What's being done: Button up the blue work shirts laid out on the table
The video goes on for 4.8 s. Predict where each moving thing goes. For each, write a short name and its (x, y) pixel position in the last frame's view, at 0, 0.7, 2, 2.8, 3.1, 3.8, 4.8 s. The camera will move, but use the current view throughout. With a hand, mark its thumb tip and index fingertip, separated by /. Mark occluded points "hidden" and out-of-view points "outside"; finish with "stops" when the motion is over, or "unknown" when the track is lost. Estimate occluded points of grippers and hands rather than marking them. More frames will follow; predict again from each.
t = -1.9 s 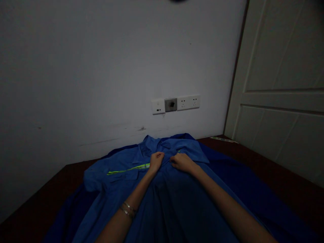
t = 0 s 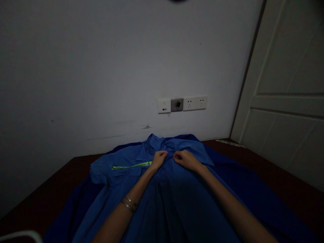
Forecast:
left hand: (168, 152)/(170, 155) (169, 153)/(172, 156) (168, 153)/(168, 152) (169, 154)/(170, 153) (169, 154)/(171, 154) (168, 152)/(170, 153) (171, 159)/(174, 160)
right hand: (176, 159)/(174, 159) (173, 156)/(175, 156) (173, 156)/(171, 156) (174, 156)/(172, 156) (174, 156)/(172, 149) (174, 156)/(171, 155) (176, 155)/(174, 154)

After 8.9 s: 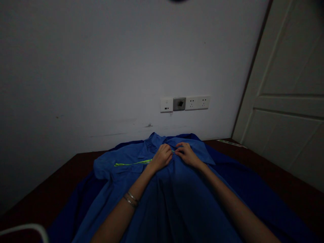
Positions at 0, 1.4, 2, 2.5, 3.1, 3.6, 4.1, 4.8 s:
light blue work shirt with neon stripe: (165, 182) (165, 182) (165, 182) (165, 182) (166, 182) (165, 182) (161, 188) (155, 190)
left hand: (172, 155)/(172, 155) (174, 154)/(171, 158) (173, 154)/(171, 157) (173, 155)/(169, 157) (173, 155)/(172, 157) (168, 151)/(167, 151) (152, 161)/(153, 162) (152, 186)/(154, 182)
right hand: (176, 153)/(175, 153) (175, 152)/(174, 153) (175, 153)/(173, 154) (176, 153)/(173, 154) (176, 152)/(174, 153) (176, 153)/(173, 151) (172, 154)/(169, 154) (161, 181)/(163, 180)

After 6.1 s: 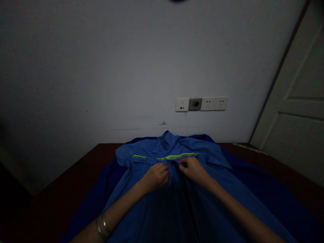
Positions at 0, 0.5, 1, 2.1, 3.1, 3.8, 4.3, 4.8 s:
left hand: (168, 175)/(169, 176) (167, 171)/(171, 171) (168, 172)/(171, 172) (169, 170)/(171, 171) stops
right hand: (181, 166)/(178, 168) (177, 166)/(175, 168) (175, 165)/(172, 166) (174, 165)/(172, 167) (174, 166)/(171, 167) (175, 166)/(172, 166) (173, 168)/(171, 168) (172, 169)/(171, 169)

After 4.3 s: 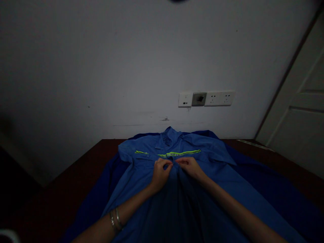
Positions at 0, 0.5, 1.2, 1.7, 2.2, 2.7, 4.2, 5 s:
left hand: (172, 164)/(174, 165) (171, 164)/(174, 165) (173, 163)/(170, 157) stops

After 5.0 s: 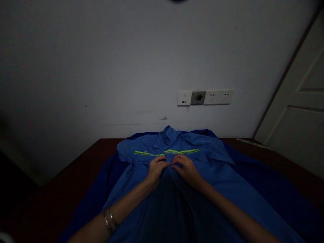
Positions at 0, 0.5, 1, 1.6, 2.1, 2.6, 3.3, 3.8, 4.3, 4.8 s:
left hand: (170, 164)/(167, 158) (171, 166)/(172, 158) (170, 167)/(172, 166) (170, 167)/(172, 166) (172, 169)/(173, 168) (171, 168)/(173, 168) (172, 167)/(175, 165) (171, 164)/(172, 163) (171, 165)/(172, 164) (171, 166)/(173, 166)

